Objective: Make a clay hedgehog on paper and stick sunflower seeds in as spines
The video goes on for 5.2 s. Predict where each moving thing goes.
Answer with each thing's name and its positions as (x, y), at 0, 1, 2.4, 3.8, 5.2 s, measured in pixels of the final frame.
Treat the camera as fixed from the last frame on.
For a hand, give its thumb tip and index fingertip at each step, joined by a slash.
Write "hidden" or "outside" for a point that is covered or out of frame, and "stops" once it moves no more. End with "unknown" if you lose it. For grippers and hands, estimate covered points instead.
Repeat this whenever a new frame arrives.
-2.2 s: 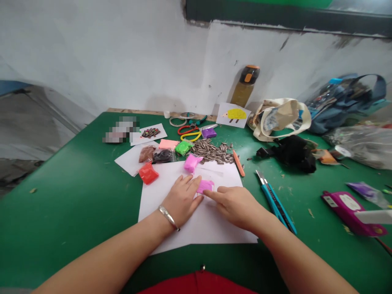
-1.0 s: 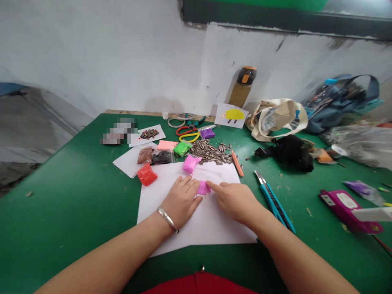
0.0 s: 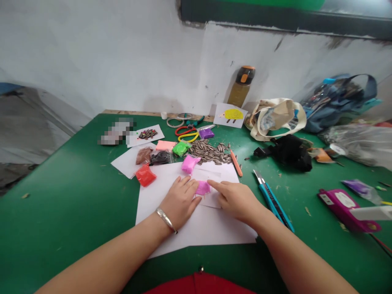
left hand: (200, 196)/(201, 184) (188, 170)/(187, 153) (193, 178)/(191, 161) (202, 196)/(202, 182) (203, 196)/(204, 182)
right hand: (220, 194)/(207, 183) (220, 186)/(209, 180) (203, 176)/(205, 178) (214, 188)/(203, 184) (214, 193)/(204, 185)

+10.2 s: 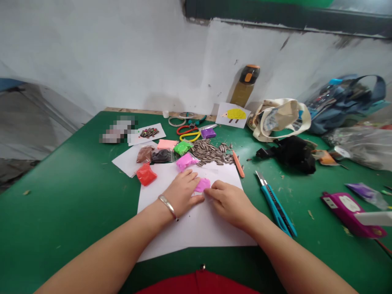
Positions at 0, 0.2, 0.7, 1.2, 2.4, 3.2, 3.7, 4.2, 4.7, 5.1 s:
small white card with hedgehog outline: (204, 180) (204, 180) (204, 180) (204, 180) (195, 188) (195, 188) (198, 188) stops
flattened pink clay piece: (203, 185) (202, 186) (201, 186) (202, 185) (194, 185) (195, 183) (198, 185) stops
left hand: (204, 198)/(201, 184) (204, 198)/(201, 184) (203, 197)/(202, 182) (204, 196)/(202, 183) (183, 179)/(193, 177) (183, 182)/(193, 178) (183, 181)/(193, 178) (185, 182)/(193, 183) stops
right hand: (214, 197)/(204, 192) (216, 192)/(204, 181) (215, 190)/(203, 182) (215, 189)/(205, 181) (212, 189)/(199, 181) (209, 194)/(196, 186) (222, 188)/(207, 179) (216, 188)/(205, 183) (225, 191)/(209, 184) (222, 189)/(206, 182)

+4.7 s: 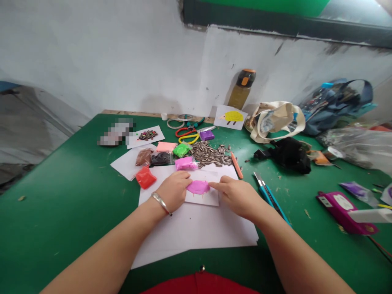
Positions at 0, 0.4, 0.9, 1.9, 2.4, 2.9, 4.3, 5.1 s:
left hand: (184, 185)/(192, 187) (184, 185)/(192, 187) (185, 185)/(192, 188) (184, 184)/(192, 186) (184, 184)/(191, 187) (184, 185)/(191, 189) (187, 171)/(187, 158) (187, 170)/(190, 161)
right hand: (225, 192)/(209, 186) (221, 191)/(206, 184) (218, 189)/(204, 183) (205, 191)/(194, 185) (206, 195)/(194, 189) (209, 196)/(196, 192) (213, 181)/(203, 179) (199, 173)/(197, 166)

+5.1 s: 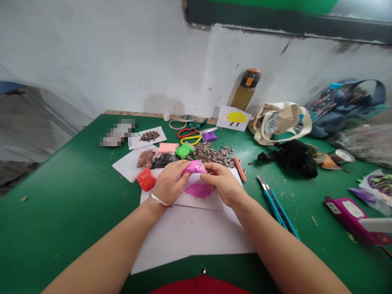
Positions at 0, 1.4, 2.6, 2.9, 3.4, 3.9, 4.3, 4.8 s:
bag of pink clay: (195, 167) (201, 171) (185, 169) stops
left hand: (189, 173)/(192, 163) (191, 176)/(197, 166) (203, 201)/(206, 199) (202, 201)/(205, 200) (200, 196)/(201, 200) (198, 189)/(200, 190) (197, 187)/(197, 190) (196, 187)/(196, 191)
right hand: (201, 176)/(199, 168) (205, 179)/(213, 178) (218, 198)/(204, 197) (215, 198)/(205, 198) (215, 200)/(205, 203) (217, 202)/(201, 200) (216, 200)/(202, 195) (220, 198)/(204, 191)

